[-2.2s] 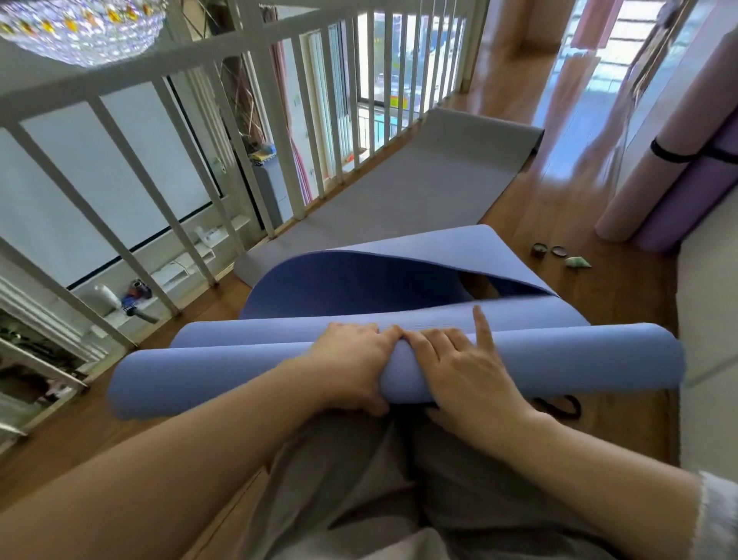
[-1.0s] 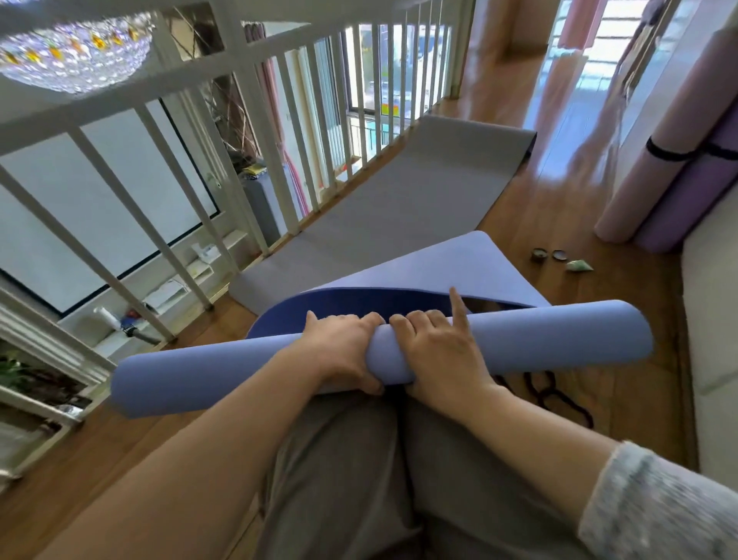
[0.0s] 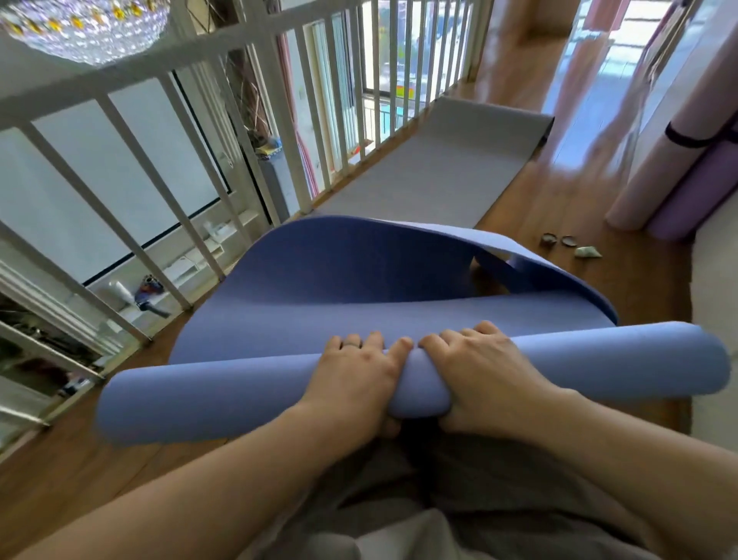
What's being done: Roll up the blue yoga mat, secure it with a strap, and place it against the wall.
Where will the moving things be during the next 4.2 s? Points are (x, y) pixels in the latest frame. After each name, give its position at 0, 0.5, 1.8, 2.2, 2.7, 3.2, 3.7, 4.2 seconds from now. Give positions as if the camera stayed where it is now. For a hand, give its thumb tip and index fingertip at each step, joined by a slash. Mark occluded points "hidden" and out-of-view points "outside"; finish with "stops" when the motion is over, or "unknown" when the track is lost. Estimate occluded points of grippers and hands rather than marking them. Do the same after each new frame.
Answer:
blue yoga mat: (415, 379) (413, 360) (409, 302) (420, 359) (418, 336) (414, 321) (415, 322) (415, 309)
left hand: (398, 403)/(410, 326) (394, 384)/(406, 311) (408, 317)/(417, 248) (405, 372)/(425, 299) (405, 361)/(427, 285) (408, 346)/(422, 273) (410, 343)/(421, 275) (407, 335)/(421, 274)
right hand: (431, 406)/(419, 348) (422, 378)/(407, 322) (419, 324)/(418, 276) (433, 404)/(425, 321) (433, 369)/(422, 299) (419, 335)/(424, 288) (504, 276)/(514, 268) (479, 170)/(469, 153)

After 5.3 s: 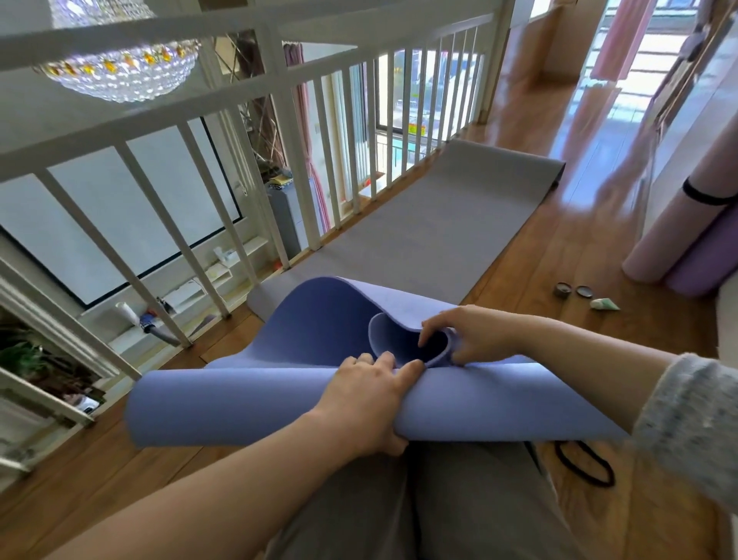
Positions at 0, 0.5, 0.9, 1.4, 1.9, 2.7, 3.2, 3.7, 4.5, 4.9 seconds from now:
blue yoga mat: (413, 397) (410, 391) (417, 399) (442, 464) (431, 453) (416, 403) (413, 393) (441, 486) (422, 423) (421, 403)
left hand: (408, 425)/(422, 353) (402, 422)/(419, 348) (405, 424)/(423, 348) (432, 506)/(458, 401) (429, 499)/(430, 401) (416, 444)/(421, 360) (402, 421)/(411, 340) (424, 538)/(436, 411) (430, 469)/(428, 380) (421, 442)/(418, 354)
right hand: (445, 358)/(416, 348) (388, 240)/(369, 184) (437, 430)/(416, 367) (455, 520)/(441, 419) (452, 506)/(431, 432) (436, 449)/(421, 350) (425, 420)/(416, 352) (456, 540)/(432, 432) (436, 468)/(414, 367) (435, 442)/(419, 353)

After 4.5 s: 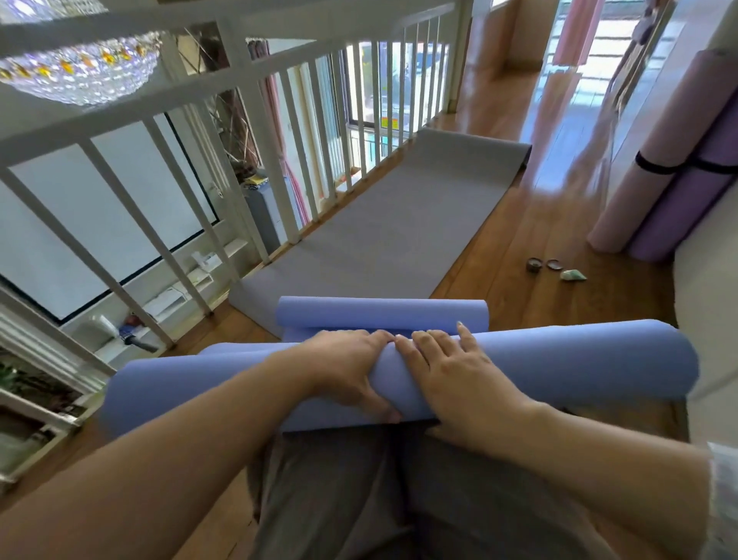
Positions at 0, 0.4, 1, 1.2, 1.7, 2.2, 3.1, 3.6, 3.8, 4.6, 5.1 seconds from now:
blue yoga mat: (398, 376) (397, 361) (388, 346) (400, 374) (405, 409) (402, 378) (398, 346) (411, 415) (410, 411) (404, 366) (398, 357)
left hand: (406, 414)/(402, 340) (398, 395)/(392, 318) (386, 372)/(382, 294) (395, 408)/(392, 309) (411, 456)/(406, 363) (400, 410)/(399, 327) (395, 376)/(391, 297) (412, 460)/(405, 354) (412, 449)/(398, 360) (396, 403)/(392, 314) (385, 384)/(387, 303)
right hand: (413, 416)/(387, 327) (411, 395)/(392, 317) (401, 374)/(386, 303) (414, 398)/(392, 319) (423, 458)/(396, 348) (414, 416)/(394, 324) (398, 379)/(391, 311) (419, 464)/(398, 366) (426, 461)/(395, 350) (420, 406)/(396, 328) (408, 386)/(391, 309)

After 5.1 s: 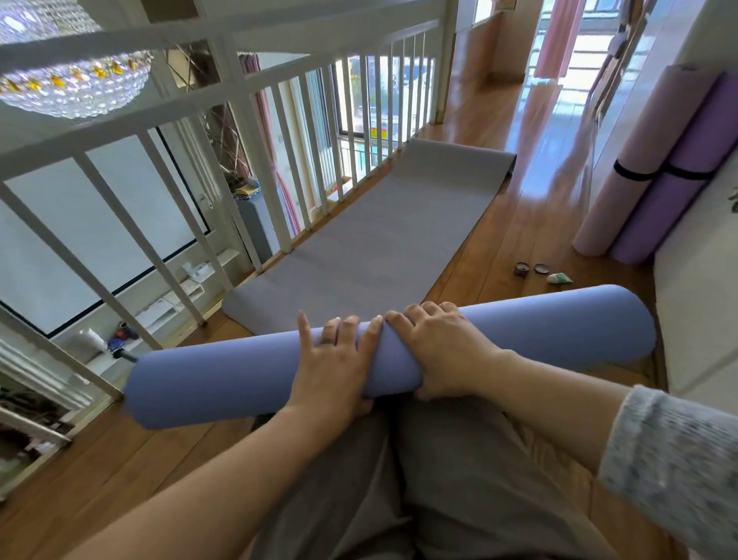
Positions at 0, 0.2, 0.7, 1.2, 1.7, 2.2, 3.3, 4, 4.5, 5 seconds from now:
blue yoga mat: (392, 358) (393, 353) (411, 419) (404, 387) (397, 363) (390, 351) (392, 403) (398, 382) (399, 365) (393, 395)
left hand: (380, 384)/(380, 306) (381, 379)/(381, 297) (388, 461)/(397, 354) (394, 431)/(393, 333) (384, 404)/(387, 314) (376, 383)/(380, 300) (367, 433)/(390, 358) (394, 414)/(387, 333) (389, 403)/(385, 314) (390, 424)/(379, 351)
right hand: (402, 385)/(384, 312) (405, 382)/(384, 310) (427, 468)/(393, 355) (420, 429)/(388, 342) (406, 406)/(388, 330) (396, 383)/(378, 301) (403, 441)/(381, 351) (402, 426)/(378, 338) (407, 401)/(383, 331) (403, 436)/(371, 345)

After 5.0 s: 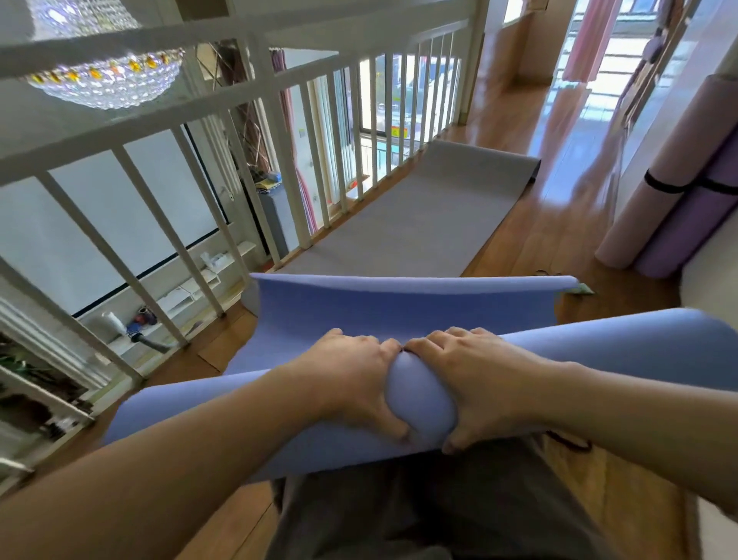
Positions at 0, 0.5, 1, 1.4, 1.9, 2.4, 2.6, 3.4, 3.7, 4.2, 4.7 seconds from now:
blue yoga mat: (417, 400) (416, 402) (416, 375) (417, 370) (414, 354) (422, 368) (418, 371) (418, 345) (416, 370) (416, 350) (408, 353)
left hand: (414, 429)/(403, 355) (411, 416)/(392, 349) (411, 414)/(392, 337) (403, 412)/(391, 336) (404, 396)/(392, 311) (381, 422)/(397, 336) (383, 408)/(394, 335) (388, 390)/(386, 318) (383, 407)/(385, 337) (390, 353)/(388, 311) (392, 395)/(395, 308)
right hand: (428, 442)/(397, 349) (419, 436)/(404, 342) (411, 360)/(413, 334) (424, 307)/(408, 300) (423, 225)/(402, 217) (435, 188)/(416, 179) (437, 201)/(421, 191) (445, 196)/(424, 189) (431, 232)/(414, 221) (440, 236)/(426, 234) (433, 258)/(416, 250)

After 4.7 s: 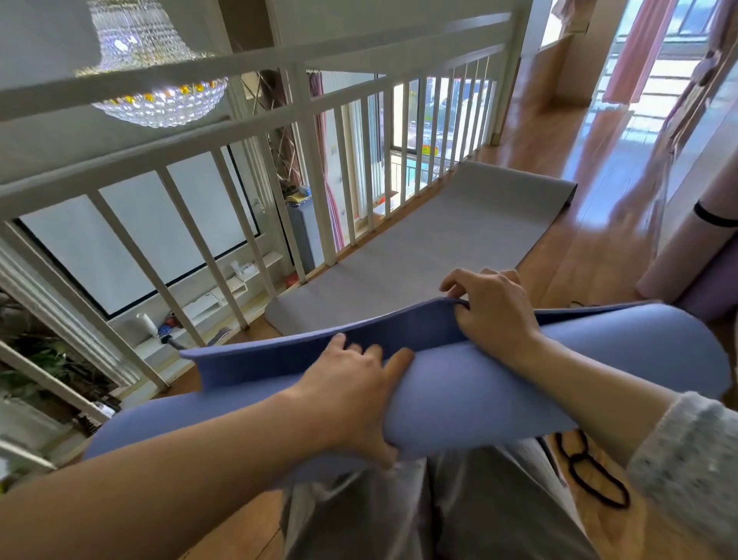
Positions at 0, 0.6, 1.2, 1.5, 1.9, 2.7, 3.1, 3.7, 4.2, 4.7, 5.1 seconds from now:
blue yoga mat: (429, 397) (419, 404) (429, 399) (442, 395) (441, 399) (539, 223) (550, 262) (517, 305) (529, 311) (576, 323) (581, 330)
left hand: (409, 443)/(417, 348) (392, 415)/(400, 349) (398, 406)/(401, 353) (451, 422)/(454, 326) (453, 407)/(458, 354) (517, 262)/(491, 211) (516, 279)/(505, 247) (464, 272)/(478, 311) (506, 270)/(490, 284) (551, 187)/(541, 267) (606, 228)/(554, 278)
right hand: (460, 296)/(442, 286) (451, 331)/(431, 323) (439, 419)/(433, 349) (436, 414)/(426, 344) (441, 383)/(437, 347) (599, 161)/(629, 174) (550, 252)/(588, 226) (526, 345)/(542, 294) (618, 232)/(566, 264) (627, 216)/(606, 244) (603, 270)/(603, 272)

